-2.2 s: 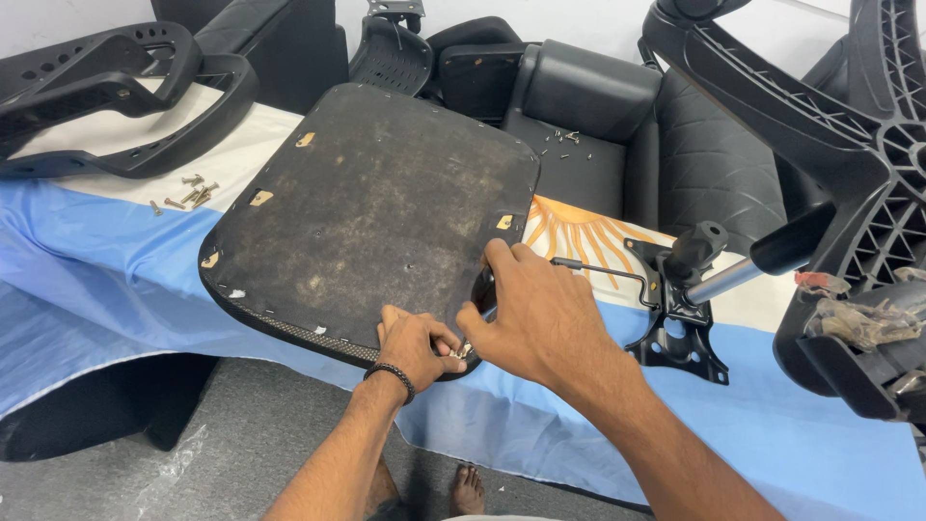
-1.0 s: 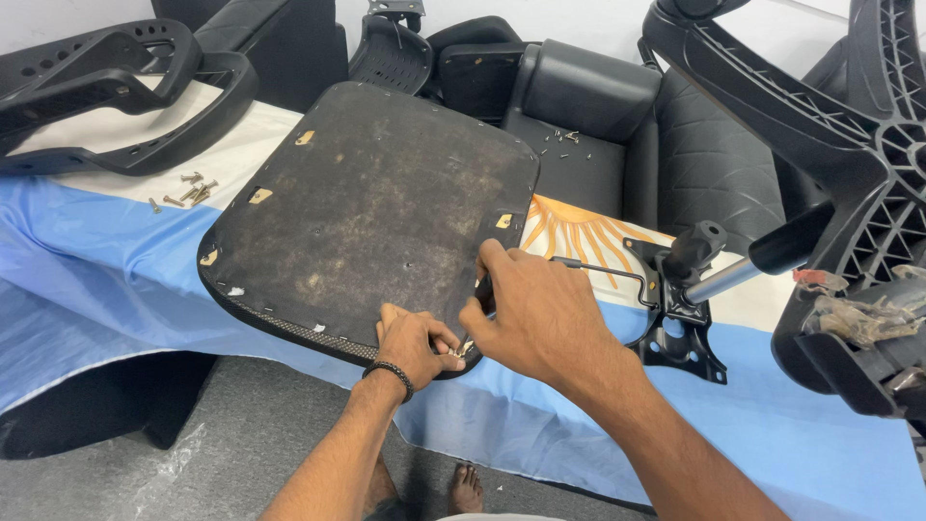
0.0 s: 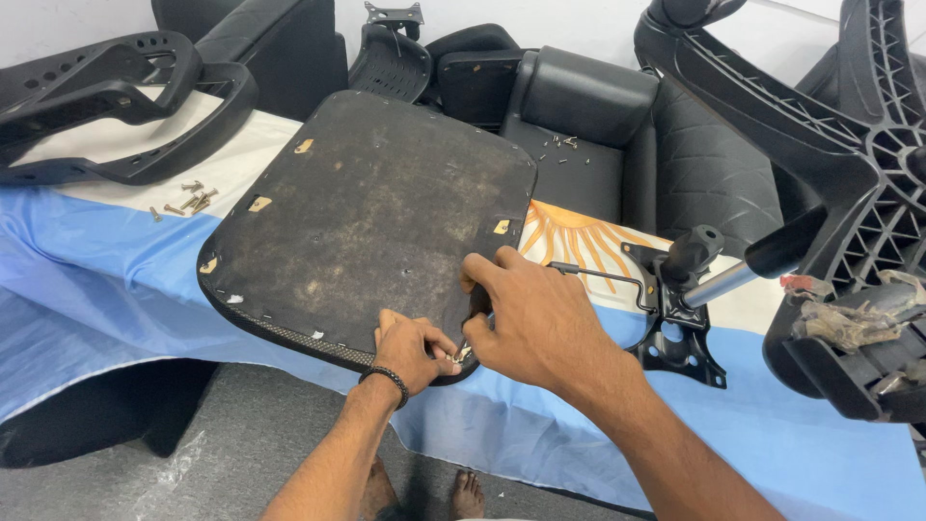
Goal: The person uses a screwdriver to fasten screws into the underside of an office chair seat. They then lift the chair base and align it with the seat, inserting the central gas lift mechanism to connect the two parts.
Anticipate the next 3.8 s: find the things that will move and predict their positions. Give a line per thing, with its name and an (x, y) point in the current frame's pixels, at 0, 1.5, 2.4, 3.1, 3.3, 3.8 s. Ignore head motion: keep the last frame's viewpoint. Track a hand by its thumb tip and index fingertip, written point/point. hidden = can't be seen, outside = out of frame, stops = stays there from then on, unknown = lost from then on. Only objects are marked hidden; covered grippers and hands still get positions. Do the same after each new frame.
black-handled screwdriver: (476, 311) (473, 329) (473, 327) (474, 316) (469, 328) (470, 329)
left hand: (460, 372)/(457, 358) (438, 361)/(455, 354) (447, 366)/(450, 356) stops
right hand: (485, 327)/(479, 292) (473, 306)/(486, 294) (483, 327)/(474, 297) (462, 325)/(467, 285) (466, 307)/(467, 284) (468, 311)/(493, 305)

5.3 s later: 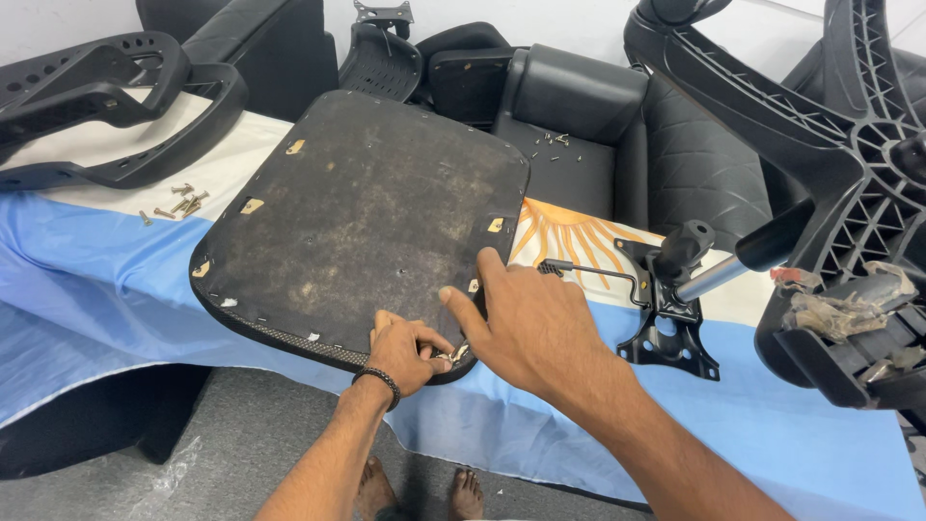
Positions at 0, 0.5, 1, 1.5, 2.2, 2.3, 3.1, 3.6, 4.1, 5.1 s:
right hand: (456, 301)/(497, 302) (464, 297)/(496, 305) (453, 309)/(492, 308) (470, 307)/(496, 300) (480, 324)/(483, 291) (470, 322)/(471, 289) (466, 327)/(476, 295) (470, 333)/(479, 298) (459, 311)/(484, 289) (457, 307)/(498, 298)

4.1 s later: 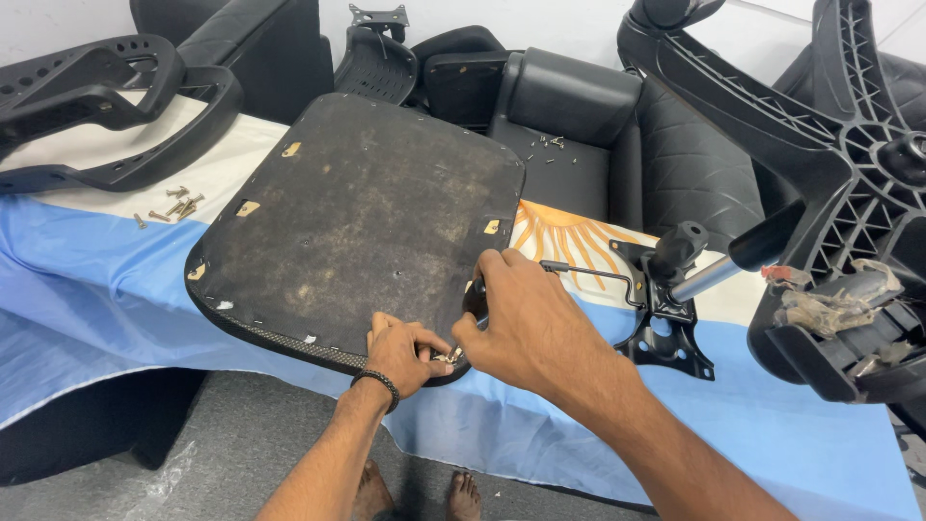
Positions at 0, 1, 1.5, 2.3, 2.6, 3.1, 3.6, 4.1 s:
right hand: (458, 310)/(483, 289) (456, 306)/(497, 297) (452, 300)/(496, 304) (460, 319)/(497, 300) (470, 320)/(492, 300) (463, 308)/(490, 282) (464, 309)/(494, 291) (459, 300)/(499, 293)

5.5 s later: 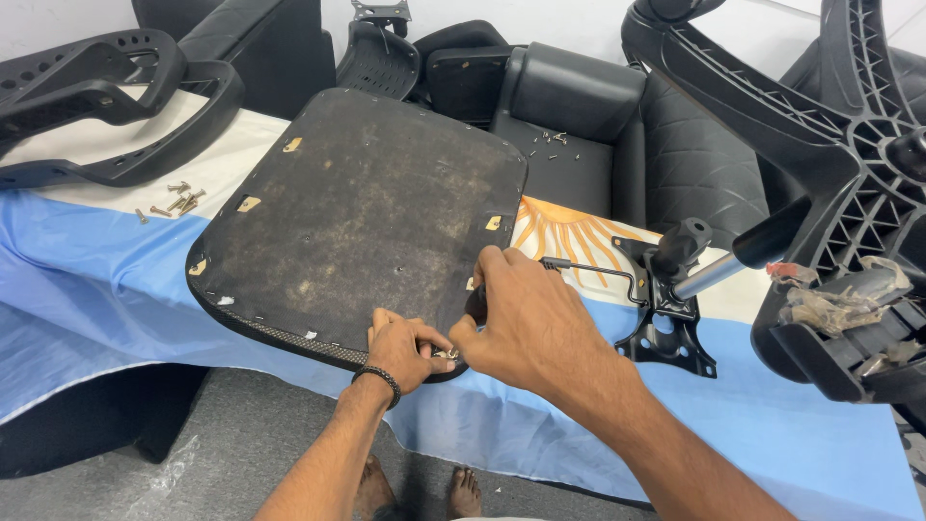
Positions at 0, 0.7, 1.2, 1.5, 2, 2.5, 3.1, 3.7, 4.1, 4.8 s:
right hand: (471, 319)/(490, 288) (465, 323)/(479, 279) (453, 318)/(485, 285) (470, 317)/(490, 293) (457, 298)/(492, 299) (459, 304)/(495, 303) (478, 313)/(502, 316) (469, 298)/(494, 306) (472, 336)/(467, 301) (452, 317)/(484, 291)

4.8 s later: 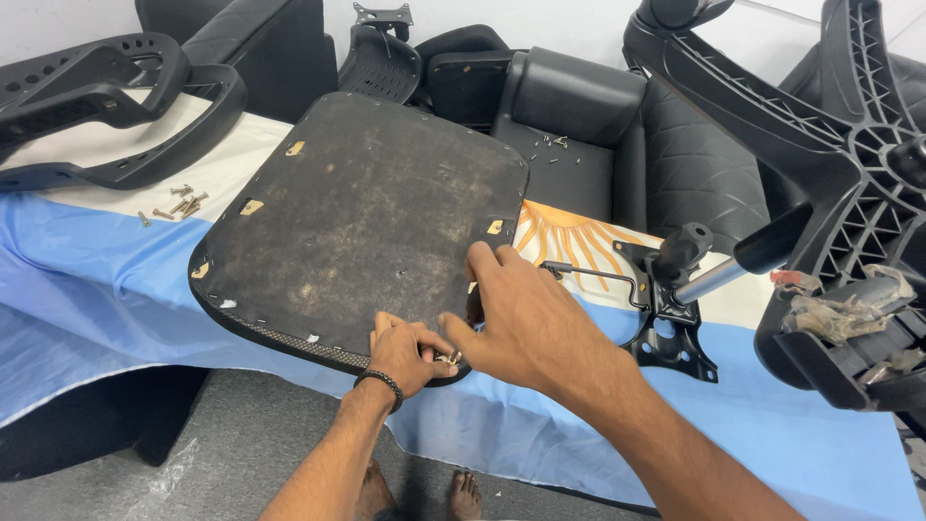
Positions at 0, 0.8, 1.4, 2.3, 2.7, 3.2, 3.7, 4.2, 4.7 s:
black-handled screwdriver: (473, 317) (474, 322) (474, 323) (471, 325) (469, 333) (494, 324) (467, 319) (409, 332) (397, 318)
brass-colored screw: (446, 359) (445, 357) (445, 360) (418, 314) (381, 288) (377, 305) (332, 281) (234, 273) (222, 251)
left hand: (456, 376)/(452, 361) (458, 374)/(453, 360) (457, 369)/(451, 360) (412, 313)/(426, 326) (378, 303)/(384, 285) (373, 310)/(365, 301) (339, 288)/(334, 281) (234, 283)/(245, 278) (227, 253)/(223, 251)
right hand: (455, 321)/(487, 295) (458, 314)/(500, 317) (477, 345)/(489, 328) (492, 306)/(493, 318) (526, 324)/(510, 326) (566, 325)/(536, 318) (534, 314)/(504, 314) (429, 296)/(424, 298) (416, 284)/(414, 289)

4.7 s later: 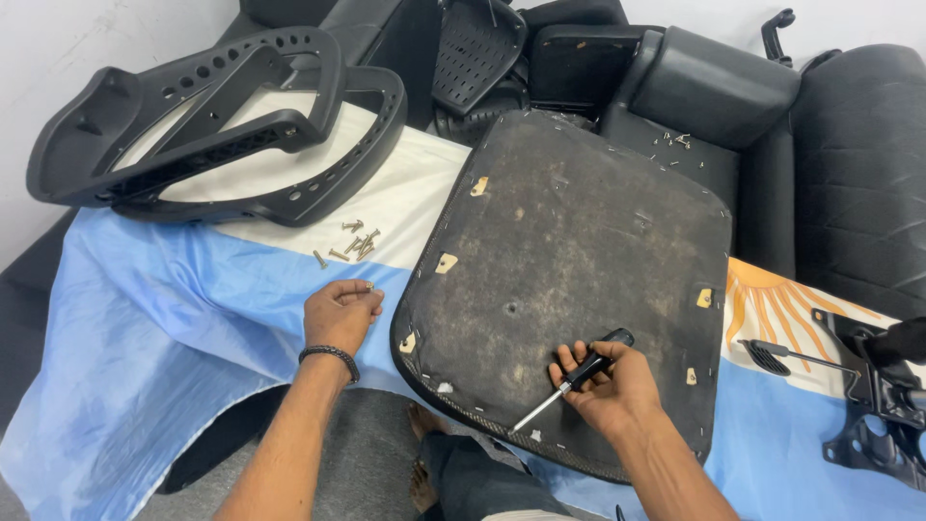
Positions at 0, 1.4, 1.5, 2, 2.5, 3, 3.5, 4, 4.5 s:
black-handled screwdriver: (572, 381) (496, 337) (499, 344) (527, 399) (664, 379) (697, 428) (689, 445) (704, 457) (785, 500)
left hand: (380, 294)/(372, 289) (437, 319)/(432, 295) (439, 330)/(437, 299) (479, 367)/(456, 331) (417, 279)/(480, 262) (549, 383)/(538, 367) (560, 406)/(550, 378) (578, 399)/(566, 384) (691, 441)/(673, 420)
right hand: (596, 347)/(588, 347) (503, 295)/(501, 304) (506, 302)/(503, 311) (544, 353)/(522, 357) (735, 334)/(664, 332) (719, 370)/(688, 380) (705, 386)/(688, 397) (697, 399)/(688, 412) (772, 447)/(757, 453)

